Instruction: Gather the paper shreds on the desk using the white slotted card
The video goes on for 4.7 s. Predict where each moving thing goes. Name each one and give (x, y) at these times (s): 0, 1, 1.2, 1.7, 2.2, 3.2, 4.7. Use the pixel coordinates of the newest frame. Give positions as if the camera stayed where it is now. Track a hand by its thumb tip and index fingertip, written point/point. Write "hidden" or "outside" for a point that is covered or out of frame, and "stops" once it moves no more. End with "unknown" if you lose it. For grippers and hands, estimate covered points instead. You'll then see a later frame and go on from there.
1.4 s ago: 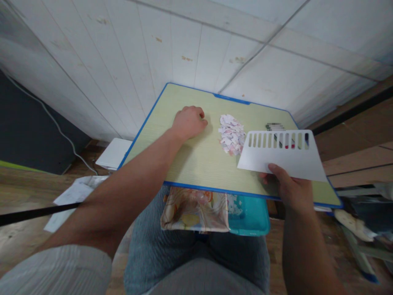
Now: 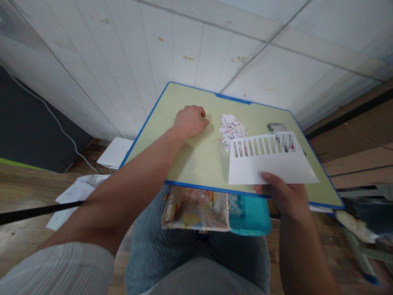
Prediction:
white slotted card: hidden (286, 150) (285, 149) (287, 150) (287, 153) (283, 160) (280, 160)
small white paper scrap: hidden (237, 159) (237, 160) (238, 159) (237, 164) (242, 180) (243, 191)

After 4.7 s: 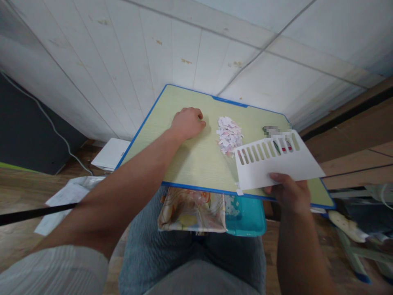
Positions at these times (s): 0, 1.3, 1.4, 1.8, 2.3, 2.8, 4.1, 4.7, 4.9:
white slotted card: (274, 161) (274, 160) (275, 160) (275, 162) (276, 160) (274, 154) (271, 156) (257, 166) (267, 156)
right hand: (267, 173)/(272, 159) (263, 170)/(274, 176) (264, 170)/(273, 175) (269, 172)/(273, 156) (267, 171)/(272, 160) (259, 165)/(262, 173) (260, 165)/(263, 171) (247, 178)/(256, 175) (255, 165)/(261, 174)

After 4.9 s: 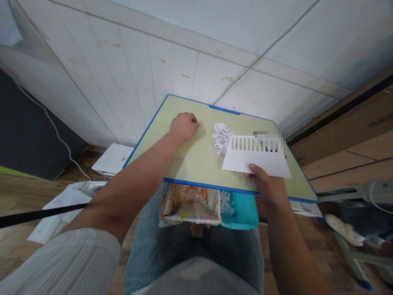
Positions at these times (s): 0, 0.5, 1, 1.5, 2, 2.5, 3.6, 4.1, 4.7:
white slotted card: (256, 156) (257, 155) (258, 159) (254, 164) (254, 163) (250, 165) (245, 163) (247, 162) (236, 156)
left hand: (196, 124)/(197, 124) (195, 123)/(196, 123) (195, 123)/(197, 124) (195, 124)/(196, 124) (195, 126)/(196, 123) (195, 126)/(196, 124) (191, 133)/(187, 126) (192, 132)/(187, 126) (180, 146)/(174, 135)
right hand: (247, 164)/(252, 172) (244, 163)/(247, 176) (245, 167)/(249, 179) (243, 174)/(250, 182) (243, 172)/(249, 180) (240, 175)/(246, 183) (234, 173)/(238, 186) (235, 172)/(238, 182) (226, 167)/(229, 176)

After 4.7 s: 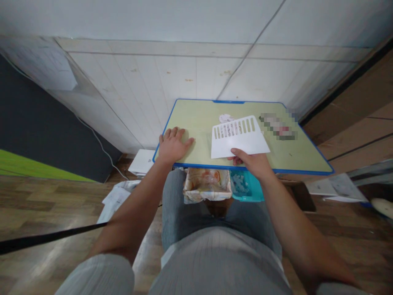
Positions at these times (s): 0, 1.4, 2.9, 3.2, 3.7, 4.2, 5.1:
white slotted card: (238, 138) (245, 138) (278, 144) (279, 143) (261, 147) (256, 147) (254, 147)
right hand: (229, 148)/(234, 157) (235, 147)/(238, 156) (266, 151)/(272, 150) (266, 149)/(271, 148) (251, 153)/(256, 162) (246, 153)/(252, 161) (244, 155)/(251, 162)

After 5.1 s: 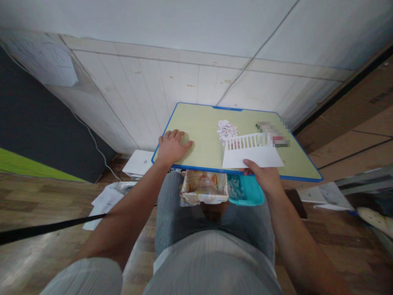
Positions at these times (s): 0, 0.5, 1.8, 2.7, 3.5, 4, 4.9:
white slotted card: (251, 152) (264, 146) (230, 121) (263, 139) (261, 142) (261, 142) (252, 147)
right hand: (241, 160)/(247, 167) (258, 152)/(260, 151) (226, 127)/(228, 128) (253, 143)/(255, 149) (251, 150)/(250, 162) (251, 148)/(250, 161) (243, 156)/(247, 166)

